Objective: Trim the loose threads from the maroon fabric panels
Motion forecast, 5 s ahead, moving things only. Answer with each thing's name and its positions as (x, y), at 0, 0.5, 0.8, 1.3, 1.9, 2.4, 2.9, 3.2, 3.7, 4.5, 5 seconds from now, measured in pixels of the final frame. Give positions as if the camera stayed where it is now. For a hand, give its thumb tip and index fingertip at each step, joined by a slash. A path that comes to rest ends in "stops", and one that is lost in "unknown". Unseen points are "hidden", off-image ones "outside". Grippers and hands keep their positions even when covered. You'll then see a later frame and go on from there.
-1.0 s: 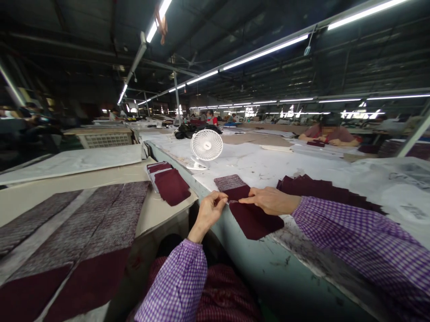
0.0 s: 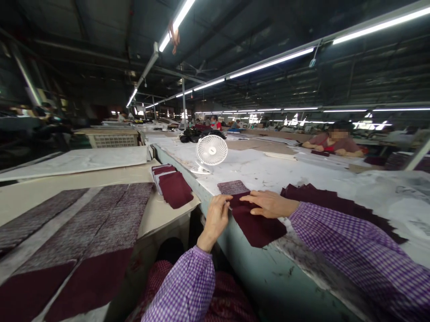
maroon fabric panel: (258, 224) (295, 198) (309, 204) hidden hidden hidden hidden hidden hidden hidden hidden
maroon fabric panel: hidden (251, 206) (251, 206) (248, 205) (249, 205) (252, 198) (286, 172) (257, 217) (252, 214) (255, 224) (256, 225)
left hand: (228, 203)/(233, 200) (252, 222)/(246, 211) (243, 216)/(245, 215) (234, 202)/(234, 203) (245, 209)/(244, 209) (240, 198)/(240, 201) (241, 197)/(241, 196) (241, 198)/(234, 193) (231, 203)/(230, 193) (250, 201)/(255, 200) (254, 202)/(258, 204)
right hand: (251, 212)/(240, 201) (298, 185)/(306, 189) (300, 185)/(297, 180) (248, 204)/(249, 205) (250, 202)/(251, 203) (254, 191)/(253, 192) (284, 162)/(283, 164) (254, 210)/(249, 207) (259, 202)/(248, 189) (264, 204)/(257, 196) (267, 206)/(261, 205)

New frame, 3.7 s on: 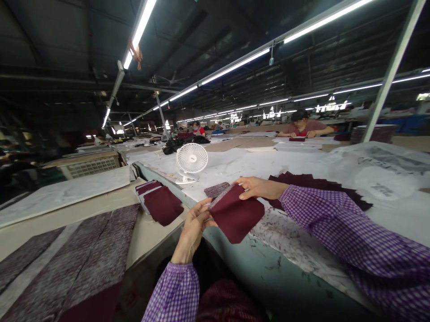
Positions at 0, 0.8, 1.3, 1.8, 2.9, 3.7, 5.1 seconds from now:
maroon fabric panel: (236, 214) (245, 222) stops
left hand: (214, 208)/(214, 198) (236, 201)/(241, 198) (239, 201)/(244, 202) (239, 202)/(245, 203) (224, 206)/(229, 209) (214, 210)/(217, 208) (219, 211)/(220, 217)
right hand: (240, 201)/(230, 190) (249, 201)/(242, 194) (252, 202)/(247, 203) (252, 201)/(241, 197) (250, 203)/(237, 205) (242, 205)/(225, 207) (234, 213)/(219, 205)

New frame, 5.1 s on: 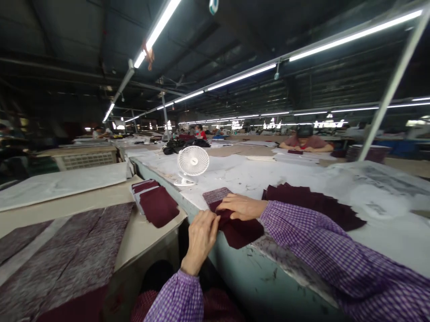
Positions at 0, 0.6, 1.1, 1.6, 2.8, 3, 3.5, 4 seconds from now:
maroon fabric panel: (241, 229) (269, 197) (267, 197) hidden hidden hidden hidden hidden
maroon fabric panel: hidden (242, 215) (244, 211) (247, 191) (227, 213) (233, 209) (235, 203) (259, 174)
stack of grey and maroon knit panels: (218, 198) (218, 198) (239, 196) (234, 181) (219, 200) stops
left hand: (217, 217)/(217, 223) (230, 211)/(223, 207) (234, 197)/(228, 191) (225, 186)/(225, 186) (220, 219)/(223, 221) (220, 220)/(223, 214) (220, 219)/(218, 208) (222, 215)/(220, 208)
right hand: (231, 220)/(217, 211) (264, 175)/(263, 178) (256, 182)/(255, 183) unknown

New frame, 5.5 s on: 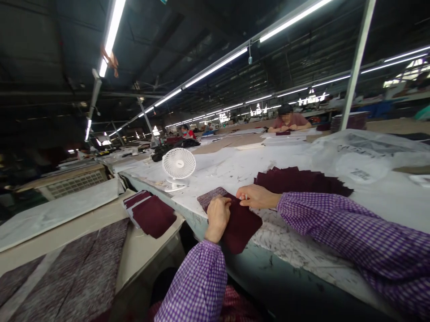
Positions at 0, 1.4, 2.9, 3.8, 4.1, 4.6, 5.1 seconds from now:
maroon fabric panel: (241, 224) (239, 227) (235, 228) (234, 228) (225, 228) (216, 243) (208, 254)
left hand: (229, 203)/(233, 201) (217, 213)/(224, 214) (203, 220)/(211, 227) (202, 215)/(211, 222) (199, 216)/(206, 217) (186, 220)/(193, 226) (191, 226)/(200, 218)
right hand: (242, 204)/(237, 198) (241, 204)/(232, 207) (233, 211)/(214, 218) (216, 209)/(219, 212) (213, 202)/(218, 206) (203, 209)/(208, 213) (200, 222)/(189, 215)

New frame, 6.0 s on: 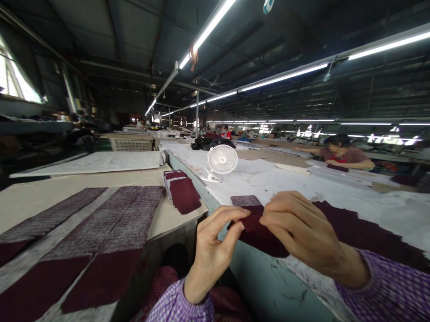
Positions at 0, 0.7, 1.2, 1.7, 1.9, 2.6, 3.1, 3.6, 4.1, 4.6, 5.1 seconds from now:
maroon fabric panel: (265, 234) (277, 261) (263, 244) (269, 250) (264, 244) (265, 258) (273, 249) (265, 245) (270, 267) (275, 271) (272, 259)
left hand: (244, 223)/(250, 218) (251, 219)/(251, 223) (249, 226)/(254, 237) (250, 223)/(253, 234) (250, 224)/(252, 236) (238, 231)/(239, 241) (253, 223)/(255, 230) (250, 229)/(255, 240) (250, 235)/(248, 248) (250, 231)/(250, 246) (244, 230)/(255, 231)
right hand: (269, 217)/(263, 223) (261, 223)/(255, 227) (260, 225)/(256, 230) (260, 220)/(256, 227) (259, 224)/(254, 230) (271, 205)/(271, 214) (261, 229)/(256, 229) (262, 227)/(260, 234) (260, 223)/(254, 231) (259, 232)/(258, 237) (263, 223)/(253, 228)

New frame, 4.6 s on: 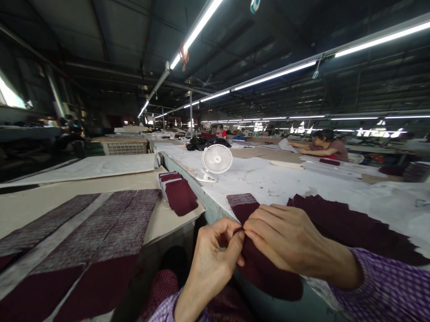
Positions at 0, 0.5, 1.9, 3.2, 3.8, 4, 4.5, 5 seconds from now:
maroon fabric panel: (268, 267) (265, 256) (253, 238) (252, 245) (261, 248) (256, 240) (265, 261) (256, 247)
left hand: (244, 230)/(243, 244) (237, 228)/(248, 229) (239, 231)/(243, 236) (247, 234)/(246, 237) (241, 226)/(244, 238) (243, 230)/(247, 239) (240, 224)/(242, 236) (231, 223)/(235, 221)
right hand: (251, 230)/(251, 235) (256, 221)/(246, 227) (252, 226)/(249, 239) (251, 222)/(258, 247) (251, 231)/(247, 240) (252, 229)/(250, 240) (256, 232)/(249, 240) (260, 211)/(254, 220)

